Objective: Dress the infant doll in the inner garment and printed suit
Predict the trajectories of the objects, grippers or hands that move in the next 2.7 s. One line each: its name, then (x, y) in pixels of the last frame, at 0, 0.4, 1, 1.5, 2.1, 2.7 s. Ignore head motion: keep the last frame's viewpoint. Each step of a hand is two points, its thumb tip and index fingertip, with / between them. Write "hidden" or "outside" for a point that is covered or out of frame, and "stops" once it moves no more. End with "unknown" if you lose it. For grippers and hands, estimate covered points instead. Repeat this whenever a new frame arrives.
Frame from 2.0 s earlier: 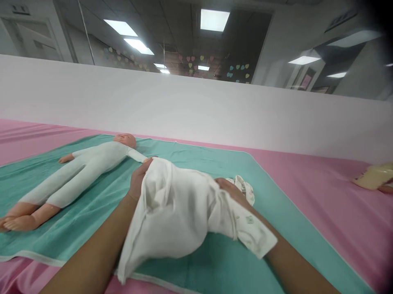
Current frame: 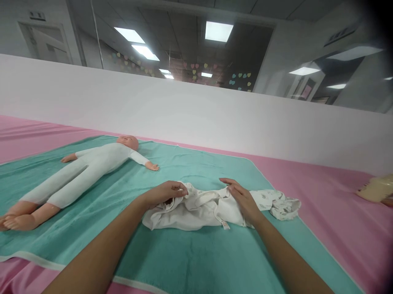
white printed baby top: (196, 210) (200, 200) (197, 200) (210, 209) (194, 193) (193, 190)
left hand: (187, 190)/(185, 191) (179, 177)/(181, 171) (170, 173)/(175, 169) (148, 146)/(151, 138) (175, 162)/(177, 156) (205, 187)/(209, 184)
right hand: (231, 186)/(226, 195) (239, 181)/(234, 187) (230, 186)/(232, 186) (263, 173)/(269, 174) (209, 167)/(211, 162) (230, 191)/(228, 189)

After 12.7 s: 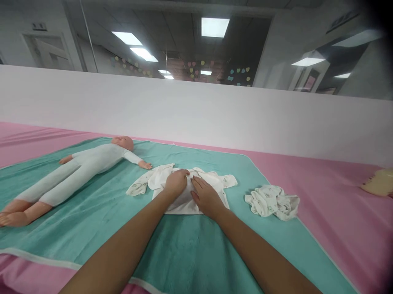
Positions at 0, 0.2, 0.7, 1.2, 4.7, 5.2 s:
left hand: (185, 177)/(190, 175) (167, 174)/(169, 169) (157, 173)/(158, 168) (153, 167)/(154, 163) (132, 175)/(131, 173) unknown
right hand: (192, 192)/(189, 180) (193, 195)/(189, 184) (186, 191)/(187, 182) (172, 177)/(174, 178) unknown

